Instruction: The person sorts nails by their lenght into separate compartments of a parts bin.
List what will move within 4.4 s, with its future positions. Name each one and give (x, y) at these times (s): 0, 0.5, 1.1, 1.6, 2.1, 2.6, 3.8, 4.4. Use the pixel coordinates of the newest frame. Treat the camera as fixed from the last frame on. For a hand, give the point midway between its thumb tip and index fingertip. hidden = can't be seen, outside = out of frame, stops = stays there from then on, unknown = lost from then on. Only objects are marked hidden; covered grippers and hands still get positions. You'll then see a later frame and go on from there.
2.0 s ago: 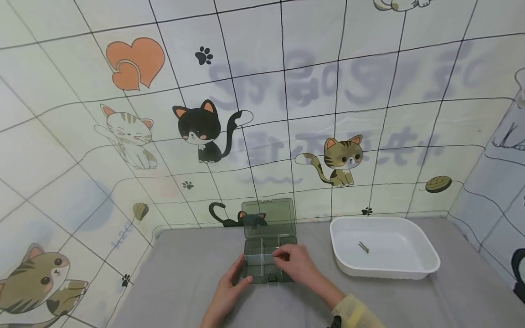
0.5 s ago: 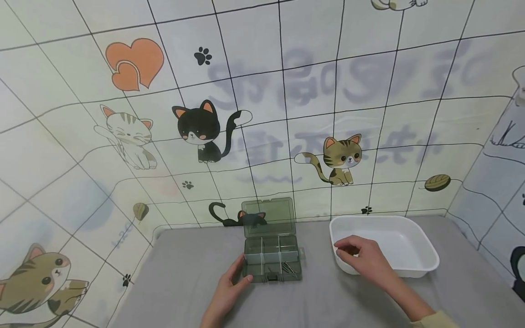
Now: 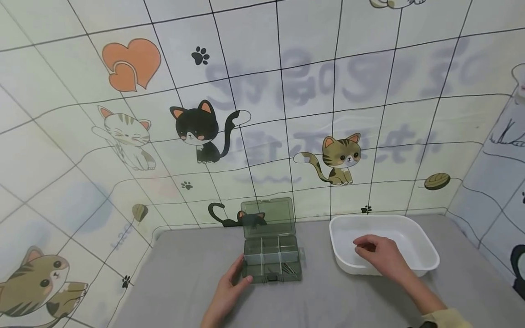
right hand: (357, 248) (364, 245) (365, 244) (363, 245) (361, 245) (367, 245) (367, 245) (365, 238)

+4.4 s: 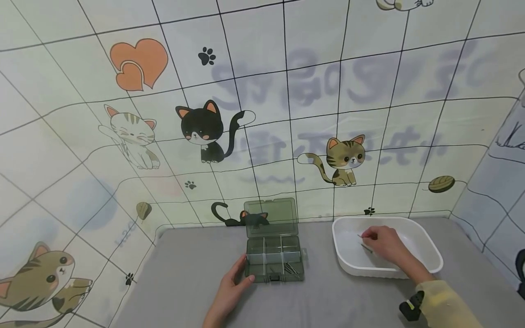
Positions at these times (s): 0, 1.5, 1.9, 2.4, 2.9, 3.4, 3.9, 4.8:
silver metal nail: (360, 236) (351, 237) (347, 237) (341, 238) (334, 240) (320, 244) (308, 249) (277, 259)
right hand: (368, 240) (358, 241) (353, 242) (347, 242) (340, 244) (327, 248) (312, 252) (281, 262)

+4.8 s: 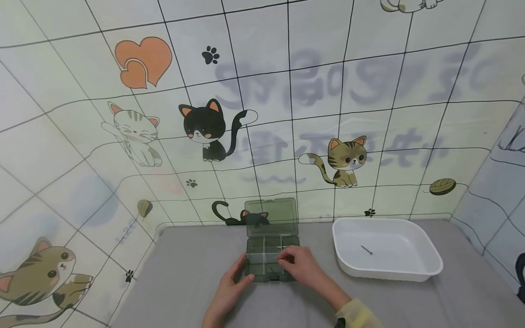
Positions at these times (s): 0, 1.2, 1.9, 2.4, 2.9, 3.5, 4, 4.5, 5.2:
right hand: (281, 261) (331, 250) (363, 245) (370, 245) (372, 248) (372, 252) (372, 252) (370, 252) (368, 248)

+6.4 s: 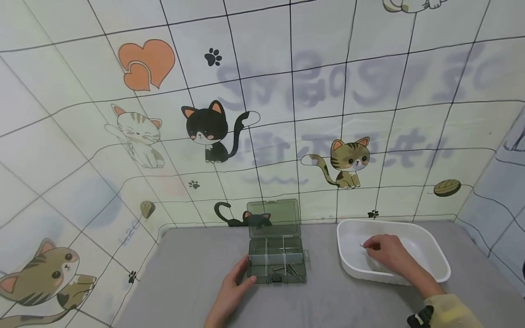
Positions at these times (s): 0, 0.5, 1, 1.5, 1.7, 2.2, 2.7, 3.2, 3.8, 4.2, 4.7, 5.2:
silver metal nail: (363, 245) (361, 246) (354, 245) (346, 247) (344, 250) (338, 253) (329, 253) (313, 257) (288, 261) (280, 263) (278, 263) (278, 272)
right hand: (370, 250) (367, 250) (361, 250) (353, 251) (350, 254) (344, 258) (335, 257) (320, 261) (294, 267) (285, 265) (284, 266) (302, 265)

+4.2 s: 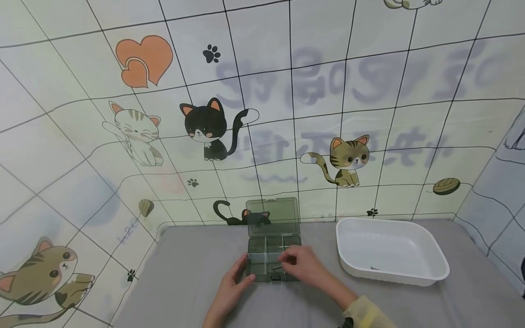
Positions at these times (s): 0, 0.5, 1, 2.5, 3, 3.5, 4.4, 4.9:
silver metal nail: (375, 268) (375, 268) (375, 268) (375, 268) (375, 268) (375, 268) (367, 267) (361, 265)
right hand: (284, 264) (283, 265) (301, 264) (393, 263) unknown

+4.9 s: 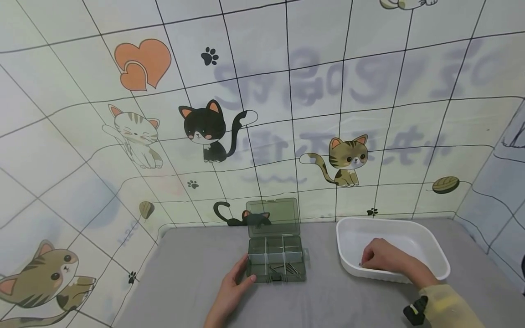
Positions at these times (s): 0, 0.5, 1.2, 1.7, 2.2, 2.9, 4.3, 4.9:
silver metal nail: (361, 264) (358, 253) (352, 245) (339, 246) (322, 251) (300, 258) (281, 248) hidden
left hand: (255, 264) (255, 264) (255, 264) (255, 264) (255, 265) (255, 264) (255, 264) (247, 241)
right hand: (366, 268) (363, 257) (356, 251) (342, 251) (327, 254) (303, 261) (285, 254) (302, 231)

